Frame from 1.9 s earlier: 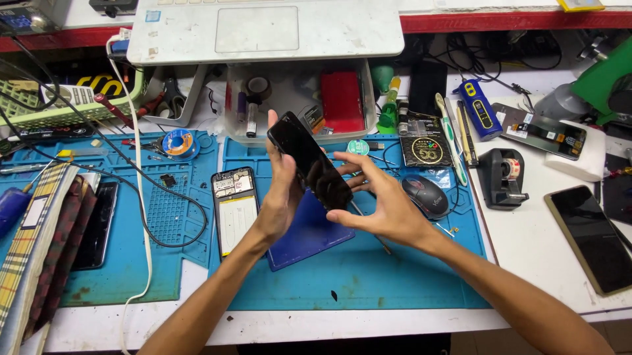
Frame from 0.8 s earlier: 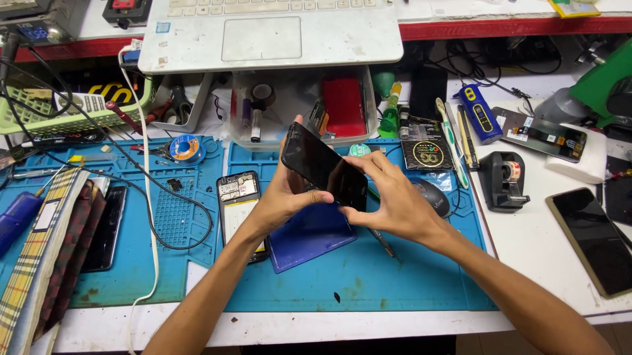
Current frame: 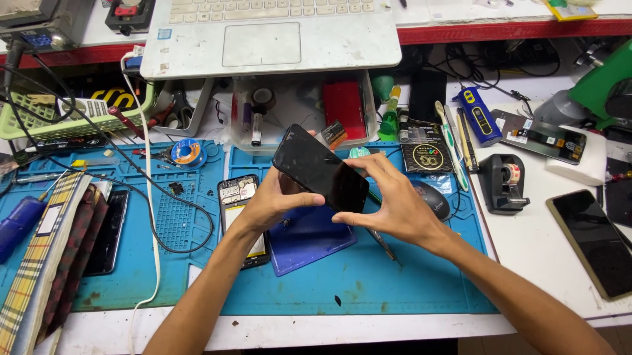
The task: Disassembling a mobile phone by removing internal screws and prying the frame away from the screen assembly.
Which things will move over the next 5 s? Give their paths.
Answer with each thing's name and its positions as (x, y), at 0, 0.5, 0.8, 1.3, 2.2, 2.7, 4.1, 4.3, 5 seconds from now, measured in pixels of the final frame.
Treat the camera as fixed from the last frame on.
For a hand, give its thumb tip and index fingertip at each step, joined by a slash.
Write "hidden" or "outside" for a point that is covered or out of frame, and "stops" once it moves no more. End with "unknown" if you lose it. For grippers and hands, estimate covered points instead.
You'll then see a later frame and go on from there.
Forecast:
phone screen panel with silver back and orange flex cable: (321, 169) (321, 171) (321, 172) (321, 172) (316, 182) (328, 166) stops
silver phone frame with black rim: (298, 184) (301, 191) (300, 193) (295, 189) (285, 151) (284, 174) (283, 180) (288, 181) (266, 168)
left hand: (326, 204)/(312, 133) (316, 205)/(315, 154) (316, 205)/(316, 155) (313, 203)/(312, 157) (317, 189)/(292, 126) (290, 184)/(284, 130) (284, 163)/(322, 150) (290, 164)/(320, 148) (265, 153)/(289, 129)
right hand: (339, 219)/(343, 163) (339, 217)/(344, 157) (340, 216)/(343, 155) (341, 216)/(346, 158) (330, 233)/(342, 186) (350, 205)/(351, 149) (344, 192)/(337, 157) (348, 185)/(359, 147) (346, 188)/(341, 164)

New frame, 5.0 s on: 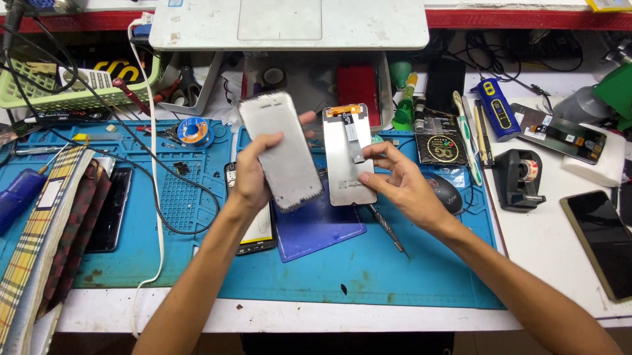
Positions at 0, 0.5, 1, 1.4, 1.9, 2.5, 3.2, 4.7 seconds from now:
phone screen panel with silver back and orange flex cable: (349, 155) (329, 190) (268, 206) (244, 204) (244, 206) (246, 202) (292, 182) (369, 110)
silver phone frame with black rim: (280, 151) (181, 131) (152, 139) (164, 158) (196, 159) (197, 157) (221, 187) (226, 177)
opened black phone body with white and yellow battery: (254, 219) (254, 219) (254, 219) (254, 227) (254, 237) (255, 248) (316, 228) (377, 150)
left hand: (281, 135)/(305, 112) (186, 108)/(226, 84) (177, 113)/(216, 98) (198, 134)/(210, 129) (211, 141)/(213, 147) (209, 139)/(210, 141) (241, 174)/(236, 162) (305, 107)/(302, 107)
right hand: (362, 176)/(357, 152) (349, 181)/(339, 165) (266, 176)/(266, 156) (244, 174)/(245, 156) (253, 191)/(258, 156) (252, 182)/(259, 162) (293, 163)/(286, 143) (382, 93)/(381, 75)

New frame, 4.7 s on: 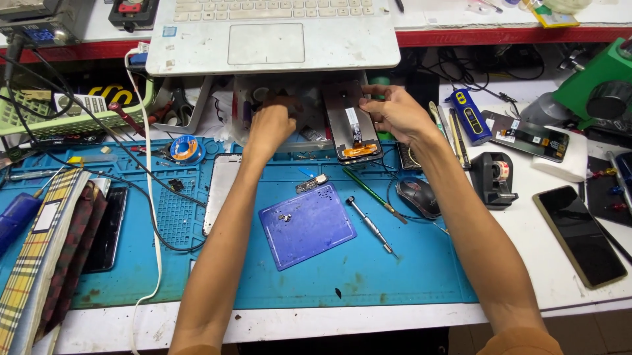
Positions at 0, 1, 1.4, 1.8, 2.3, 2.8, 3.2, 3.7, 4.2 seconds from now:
phone screen panel with silver back and orange flex cable: (352, 122) (344, 119) (337, 116) (325, 115) (307, 116) (296, 114) (303, 112) stops
silver phone frame with black rim: (223, 192) (223, 192) (223, 192) (223, 192) (223, 192) (223, 192) (221, 193) (261, 216) (317, 218)
opened black phone body with white and yellow battery: (361, 159) (351, 154) (344, 151) (330, 150) hidden hidden hidden hidden hidden
small flat black and orange pack: hidden hidden hidden hidden (231, 107) (212, 106) (209, 103) (244, 103) (308, 132)
left hand: (292, 122)/(289, 122) (288, 122)/(287, 116) (297, 133)/(292, 121) (261, 142)/(258, 132) (240, 121)/(237, 108) (203, 116)/(209, 100) (202, 111)/(208, 94) (230, 121)/(244, 106) (302, 137)/(307, 129)
right hand: (362, 107)/(360, 90) (357, 99)/(358, 85) (350, 97)/(356, 83) (338, 96)/(351, 81) (319, 92)/(326, 86) (312, 104)/(311, 106) (255, 182)/(241, 187) (299, 204)/(290, 208) (349, 216)/(339, 210)

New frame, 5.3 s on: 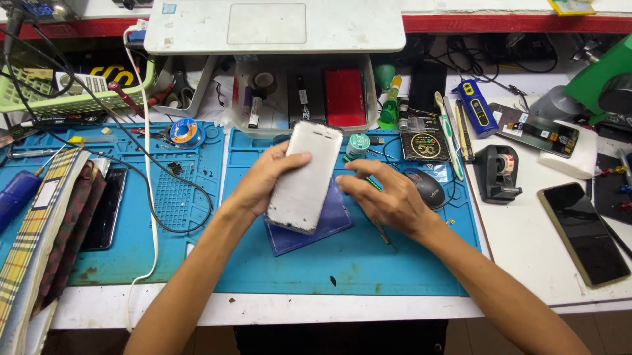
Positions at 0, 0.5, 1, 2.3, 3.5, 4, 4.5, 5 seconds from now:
silver phone frame with black rim: (305, 177) (229, 132) (217, 133) (258, 154) (251, 148) stops
small black phone speaker module: hidden (308, 172) (306, 163) (331, 174) (328, 181) (326, 176) (324, 175) (327, 164)
left hand: (313, 156)/(317, 151) (228, 114)/(240, 104) (219, 109)/(236, 102) (281, 154)/(283, 143) (275, 151)/(286, 128) (278, 150)/(282, 127) (284, 149)/(279, 128) (283, 151)/(279, 129)
right hand: (352, 183)/(338, 182) (324, 168)/(319, 163) (319, 163)/(320, 160) (328, 178)/(315, 167) (329, 180)/(327, 176) (327, 172)/(325, 170) (329, 177)/(327, 172) (332, 165)/(329, 163)

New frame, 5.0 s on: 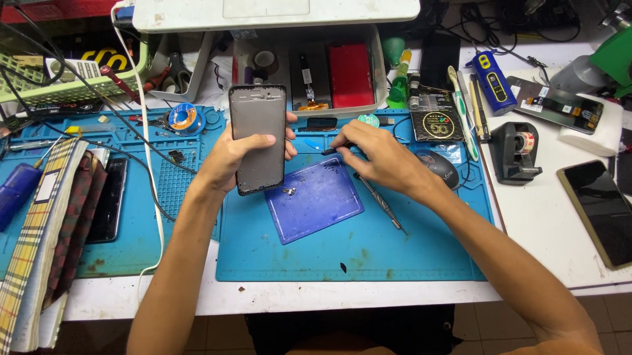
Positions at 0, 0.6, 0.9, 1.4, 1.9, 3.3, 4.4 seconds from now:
silver phone frame with black rim: (259, 139) (278, 155) (291, 160) (266, 145) (264, 144) (260, 141) (267, 149)
small black phone speaker module: (335, 150) (333, 132) (330, 148) (308, 138) (307, 138) (302, 141) (307, 155)
left hand: (289, 138)/(283, 115) (294, 155)/(320, 139) (321, 156)/(323, 136) (297, 142)/(288, 122) (294, 140)/(287, 119) (292, 141)/(286, 117) (297, 150)/(291, 141)
right hand: (340, 152)/(336, 150) (340, 132)/(339, 128) (332, 145)/(334, 137) (335, 172)/(322, 167) (347, 177)/(333, 175) (334, 178)/(325, 171) (343, 160)/(337, 162)

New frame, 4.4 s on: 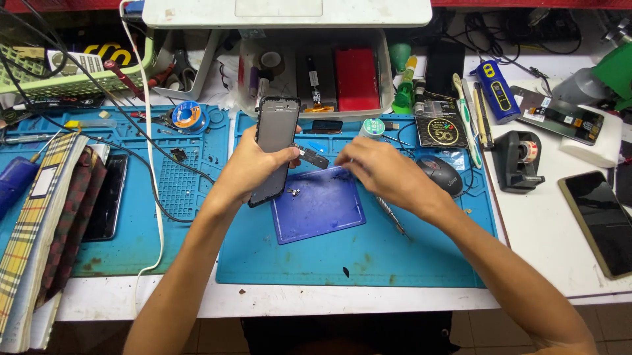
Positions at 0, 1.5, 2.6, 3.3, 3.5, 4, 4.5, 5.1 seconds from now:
silver phone frame with black rim: (274, 151) (277, 156) (284, 158) (273, 149) (270, 150) (276, 150) (278, 152) (280, 154)
left hand: (303, 152)/(298, 143) (306, 155)/(302, 147) (314, 161)/(308, 150) (301, 149)/(298, 141) (302, 150)/(297, 142) (304, 153)/(299, 146) (309, 155)/(304, 147) (309, 156)/(304, 149)
right hand: (349, 164)/(342, 166) (334, 170)/(329, 169) (325, 171)/(323, 167) (361, 187)/(340, 183) (364, 193)/(345, 191) (367, 188)/(356, 192) (365, 187)/(355, 190) (333, 169)/(334, 170)

